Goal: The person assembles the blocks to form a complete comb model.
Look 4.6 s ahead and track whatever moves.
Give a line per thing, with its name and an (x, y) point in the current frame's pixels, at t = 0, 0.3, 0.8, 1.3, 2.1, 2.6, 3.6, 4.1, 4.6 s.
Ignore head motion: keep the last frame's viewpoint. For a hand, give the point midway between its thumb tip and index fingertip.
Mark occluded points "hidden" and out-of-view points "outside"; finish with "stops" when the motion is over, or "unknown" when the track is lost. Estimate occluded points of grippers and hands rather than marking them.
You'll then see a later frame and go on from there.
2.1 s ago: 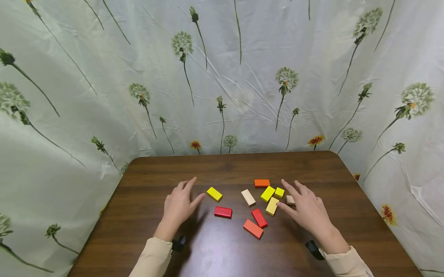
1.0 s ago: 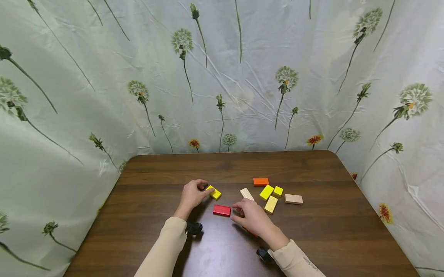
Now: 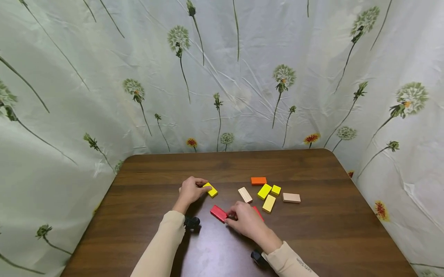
yellow rectangular block: (210, 189) (209, 189) (209, 189) (211, 181) (217, 179) stops
red rectangular block: (219, 213) (218, 215) (219, 215) (218, 215) (218, 215) (218, 215) (218, 213) (218, 201) (218, 195)
left hand: (207, 187) (207, 188) (207, 192) (207, 183) (214, 179) stops
right hand: (224, 222) (222, 225) (219, 218) (216, 217) (216, 217) (216, 217) (218, 215) (217, 203) (218, 197)

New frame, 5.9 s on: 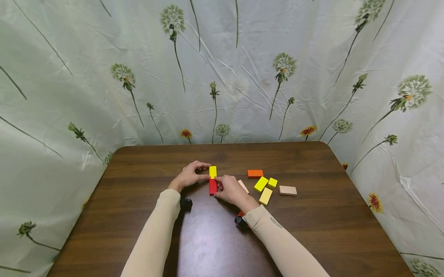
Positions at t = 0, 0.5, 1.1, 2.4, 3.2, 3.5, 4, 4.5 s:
right hand: (211, 189) (211, 189) (211, 188) (211, 189) (214, 188) (225, 184) (237, 190) (238, 190)

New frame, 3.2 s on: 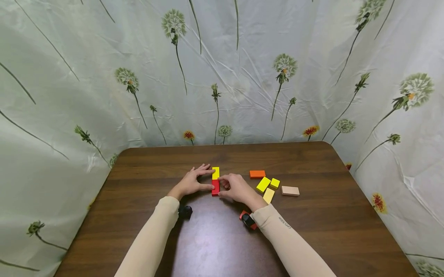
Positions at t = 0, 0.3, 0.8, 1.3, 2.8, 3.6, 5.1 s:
natural wood rectangular block: hidden hidden (243, 187) (243, 188) (224, 200) (217, 203) (216, 201)
right hand: (216, 189) (226, 184) (238, 190) (240, 190) (221, 203) (214, 206) (214, 204)

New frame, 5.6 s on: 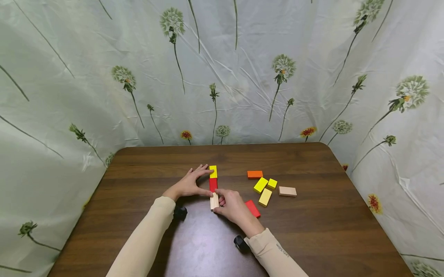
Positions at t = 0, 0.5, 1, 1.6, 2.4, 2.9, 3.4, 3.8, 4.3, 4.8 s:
right hand: (212, 202) (212, 203) (212, 203) (212, 202) (211, 202) (215, 203) (246, 191) (266, 184) (274, 183) (274, 183)

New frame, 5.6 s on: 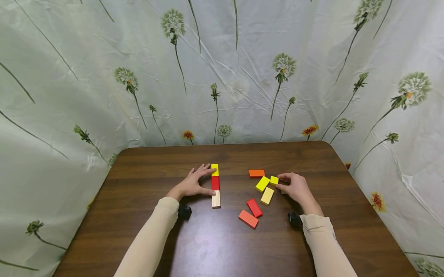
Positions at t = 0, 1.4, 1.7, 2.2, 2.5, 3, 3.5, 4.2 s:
small yellow cube: (274, 181) (269, 179) (255, 185) (241, 192) (234, 197) (228, 206) (224, 210) (220, 212)
right hand: (276, 183) (271, 181) (258, 188) (243, 195) (236, 201) (229, 209) (226, 213) (222, 214)

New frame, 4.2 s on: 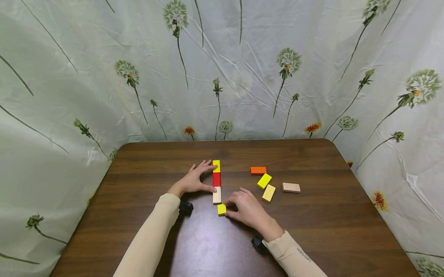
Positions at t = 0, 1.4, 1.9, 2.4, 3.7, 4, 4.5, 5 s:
right hand: (224, 211) (219, 210) (219, 210) (218, 211) (219, 210) (224, 207) (240, 200) (261, 196)

